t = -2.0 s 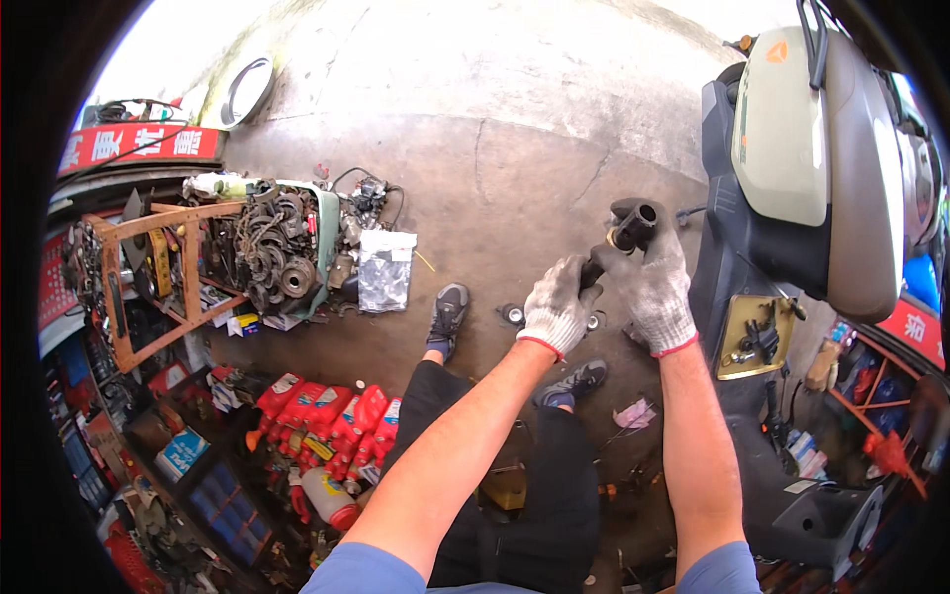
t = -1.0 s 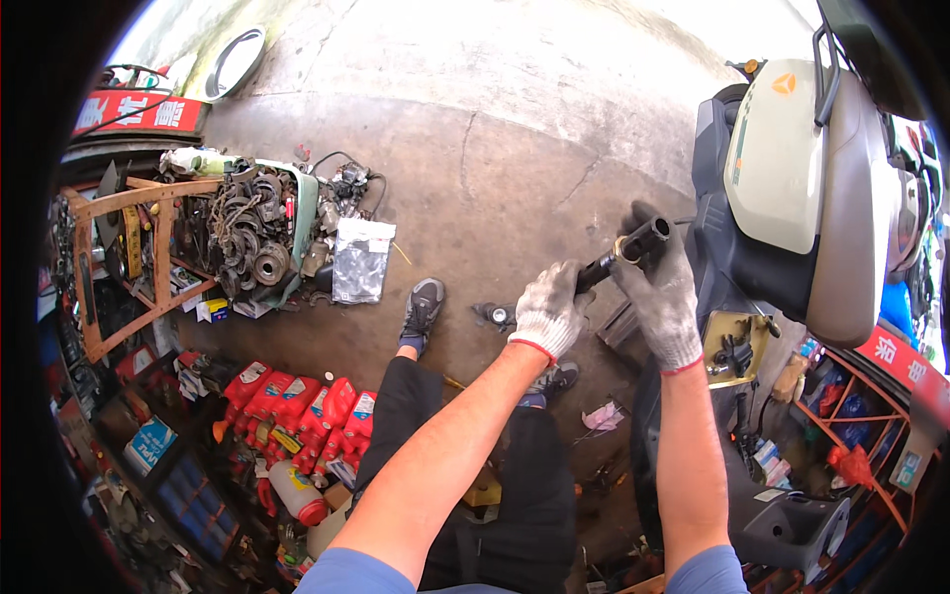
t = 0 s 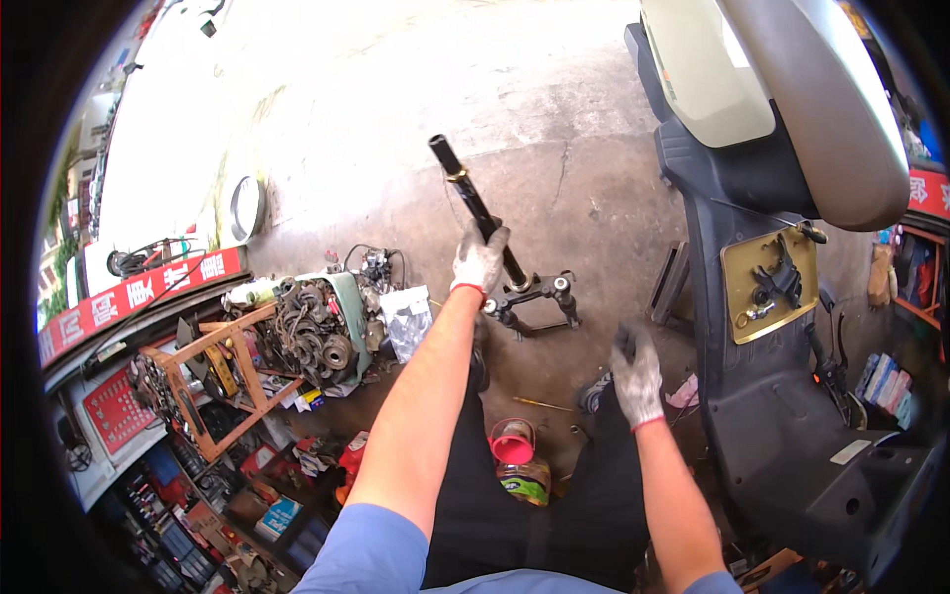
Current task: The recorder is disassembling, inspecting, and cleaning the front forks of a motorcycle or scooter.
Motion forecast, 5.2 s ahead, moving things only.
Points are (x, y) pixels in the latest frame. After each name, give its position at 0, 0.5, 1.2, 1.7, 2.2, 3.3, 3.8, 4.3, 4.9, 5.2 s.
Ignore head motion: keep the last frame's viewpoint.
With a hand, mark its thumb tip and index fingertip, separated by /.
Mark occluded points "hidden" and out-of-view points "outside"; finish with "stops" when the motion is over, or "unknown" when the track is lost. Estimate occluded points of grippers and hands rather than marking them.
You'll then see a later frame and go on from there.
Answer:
black scooter front fork: (520, 279) (507, 226) (500, 222) stops
pink and white rag: (684, 392) (684, 392) (684, 392) (684, 392) (684, 392) (684, 392) (684, 392) (662, 351) (533, 182) (489, 208)
left hand: (502, 231)/(489, 225) (487, 176)/(487, 183) (482, 183)/(478, 189) (425, 261)/(415, 259) (376, 361)/(369, 362) (364, 287)/(353, 283) (413, 209)/(406, 202) (451, 201)/(449, 195) (478, 233)/(480, 228) (489, 240)/(488, 233)
right hand: (614, 348)/(622, 328) (552, 402)/(558, 390) (522, 359)/(525, 349) (519, 371)/(520, 367) (509, 396)/(509, 381) (651, 432)/(658, 422) (658, 351)/(667, 341) (653, 325)/(664, 312) (551, 180)/(548, 166) (495, 227)/(499, 210)

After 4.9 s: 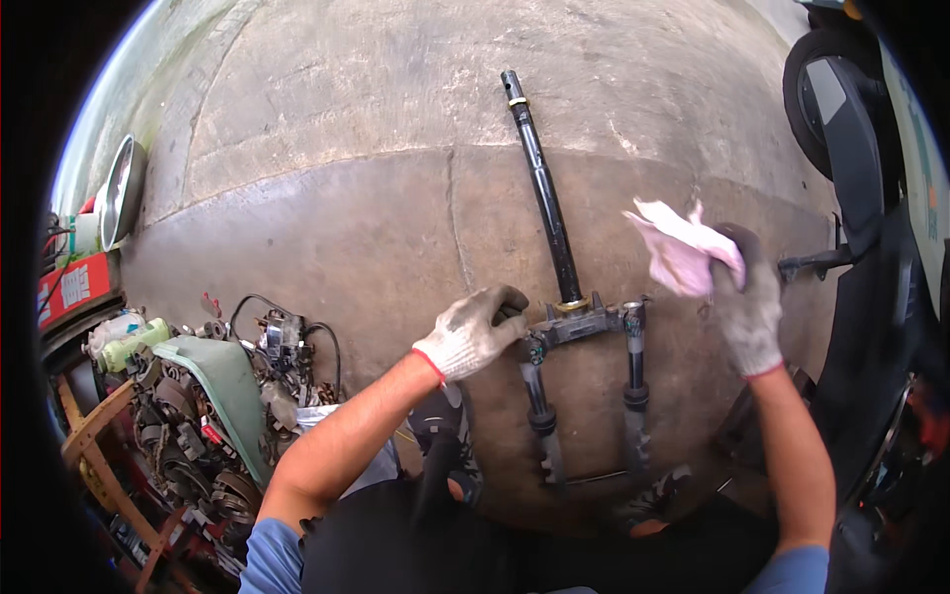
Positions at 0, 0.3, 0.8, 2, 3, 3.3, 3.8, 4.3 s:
black scooter front fork: (574, 312) (559, 311) (561, 322) (579, 334) (613, 361) (595, 365) (586, 353) (580, 362)
pink and white rag: (683, 249) (552, 271) (550, 249) (556, 271) (564, 136) (557, 200) (581, 332) (567, 311)
left hand: (524, 322)/(517, 303) (546, 342)/(534, 317) (557, 351)/(537, 317) (578, 364)/(551, 323) (593, 400)/(570, 355) (587, 403)/(560, 357) (583, 393)/(557, 345) (579, 396)/(557, 354)
right hand: (724, 260)/(725, 230) (567, 319)/(579, 283) (549, 259)/(578, 263) (557, 279)/(572, 275) (549, 109)/(560, 109) (569, 150)/(560, 173) (587, 345)/(587, 324) (558, 309)/(579, 291)

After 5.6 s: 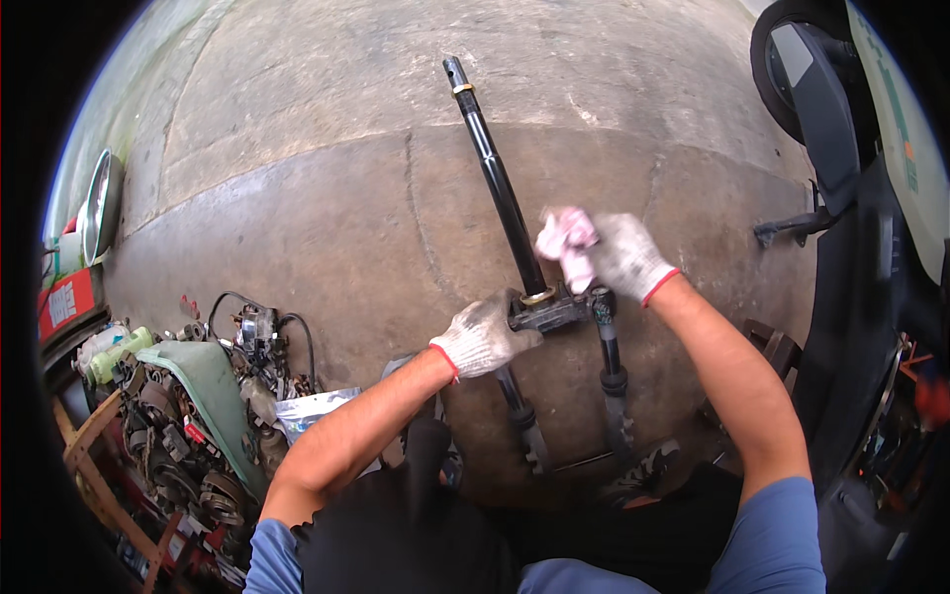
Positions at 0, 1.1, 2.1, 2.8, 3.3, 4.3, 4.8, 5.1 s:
black scooter front fork: (540, 301) (518, 299) (518, 299) (518, 299) (518, 299) (530, 298) (555, 290) (568, 283)
pink and white rag: (568, 245) (526, 204) (531, 278) (522, 282) (487, 184) (506, 398) (575, 398) (653, 375)
left hand: (536, 340)/(512, 304) (492, 315)/(509, 298) (498, 233)/(504, 229) (458, 223)/(471, 218) (452, 223)/(462, 215) (509, 216)/(517, 224) (514, 211)/(518, 213) (523, 201)/(524, 198)
right hand: (581, 248)/(583, 239) (548, 216)/(537, 183) (562, 295)/(557, 283) (533, 318)/(518, 270) (511, 192)/(488, 165) (506, 397)/(516, 388) (563, 406)/(576, 399) (632, 389)/(637, 384)

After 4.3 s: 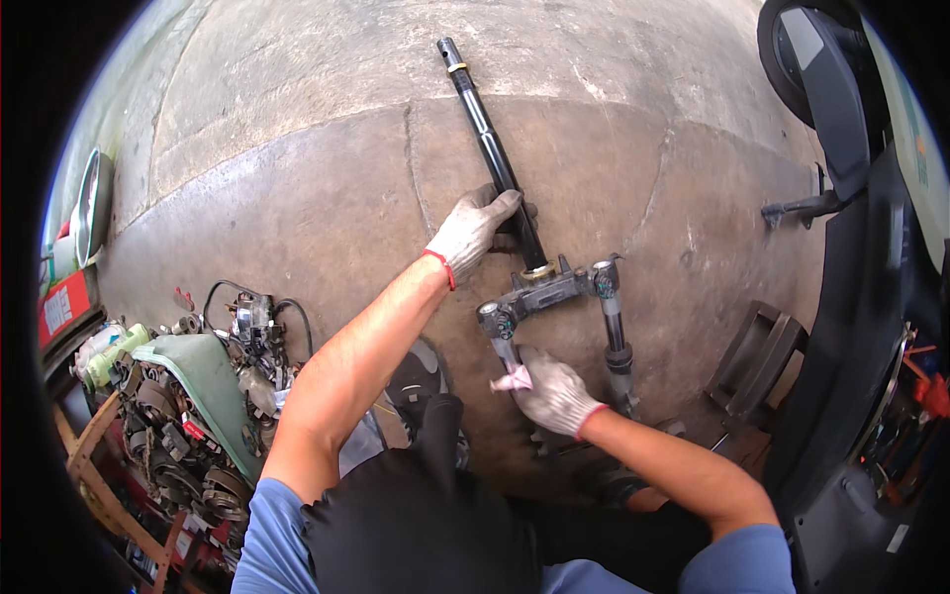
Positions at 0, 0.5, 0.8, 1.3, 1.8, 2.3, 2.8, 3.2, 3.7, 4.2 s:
black scooter front fork: (540, 276) (568, 268) (584, 260) (599, 227) (572, 212) (560, 218) (543, 216) (543, 201) (575, 210) (575, 210)
pink and white rag: (514, 380) (587, 380) (667, 357) (676, 235) (678, 203) (567, 198) (551, 198) (526, 184) (540, 215) (456, 133)
left hand: (516, 191)/(524, 200) (522, 185)/(526, 187) (534, 174)/(533, 172) (550, 146)/(536, 146) (511, 144)/(508, 148) (506, 140)/(515, 145) (501, 144)/(512, 146) (498, 148)/(510, 146) (460, 159)/(479, 157) (441, 182)/(454, 172)
right hand: (514, 378)/(524, 370) (574, 388)/(587, 380) (646, 371)/(650, 365) (666, 247)/(671, 231) (663, 172)/(660, 177) (574, 201)/(569, 179) (558, 193)/(563, 173) (539, 193)/(542, 155) (559, 226)/(562, 177) (455, 139)/(458, 81)

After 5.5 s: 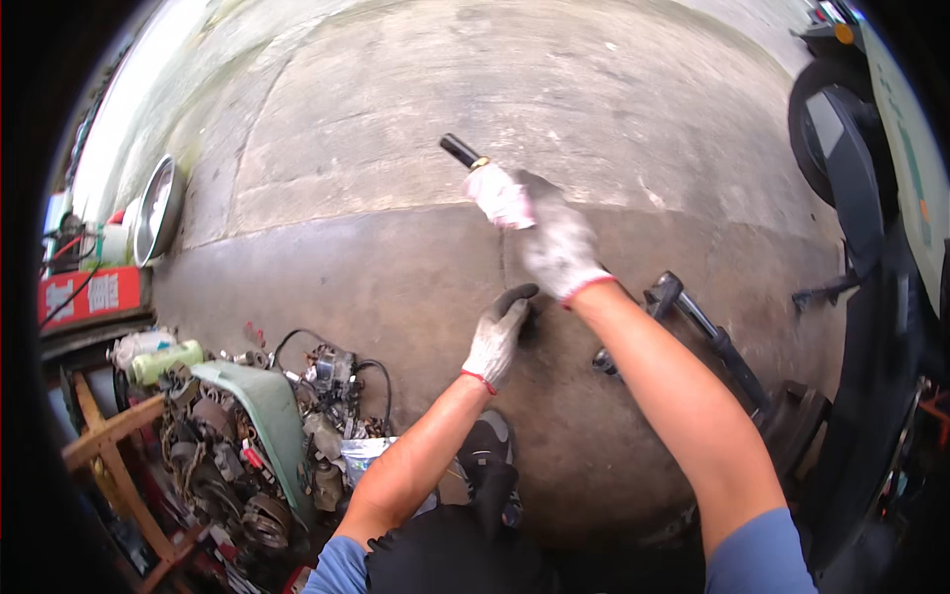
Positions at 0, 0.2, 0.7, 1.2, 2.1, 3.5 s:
black scooter front fork: (637, 307) (637, 307) (637, 307) (637, 307) (625, 312) (628, 338)
pink and white rag: (499, 196) (450, 188) (657, 328) (670, 322) (678, 436) (644, 418)
left hand: (524, 301)/(535, 291) (507, 301)/(516, 294) (518, 304)/(525, 293) (546, 324)/(553, 320) (540, 309)/(545, 303) (565, 249)/(574, 256)
right hand: (535, 207)/(528, 183) (474, 184)/(479, 167) (677, 328)/(669, 301) (681, 342)/(687, 307) (673, 443)/(679, 425) (651, 432)/(652, 417)

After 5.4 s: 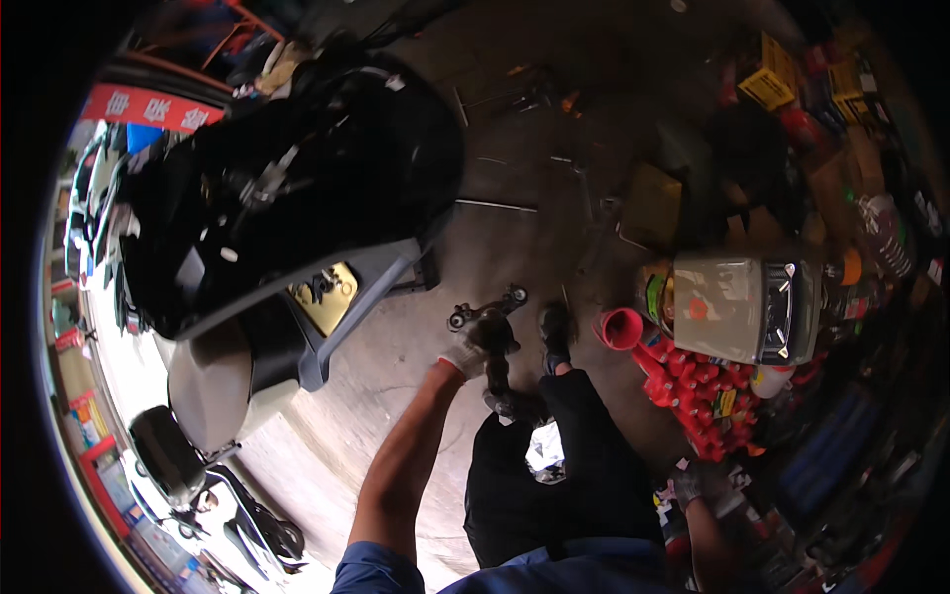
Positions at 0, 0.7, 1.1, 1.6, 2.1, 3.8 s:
black scooter front fork: (490, 327) (540, 288) (538, 282) (555, 157) (541, 59) (515, 57)
left hand: (510, 343)/(510, 338) (530, 343)/(533, 309) (486, 369)/(474, 347) (437, 383)/(428, 370) (459, 352)/(455, 350) (572, 173)/(562, 142)
right hand: (671, 466)/(673, 473) (558, 326)/(544, 348) (512, 311)/(511, 309) (551, 186)/(554, 192) (519, 94)/(518, 100) (546, 182)/(538, 182)

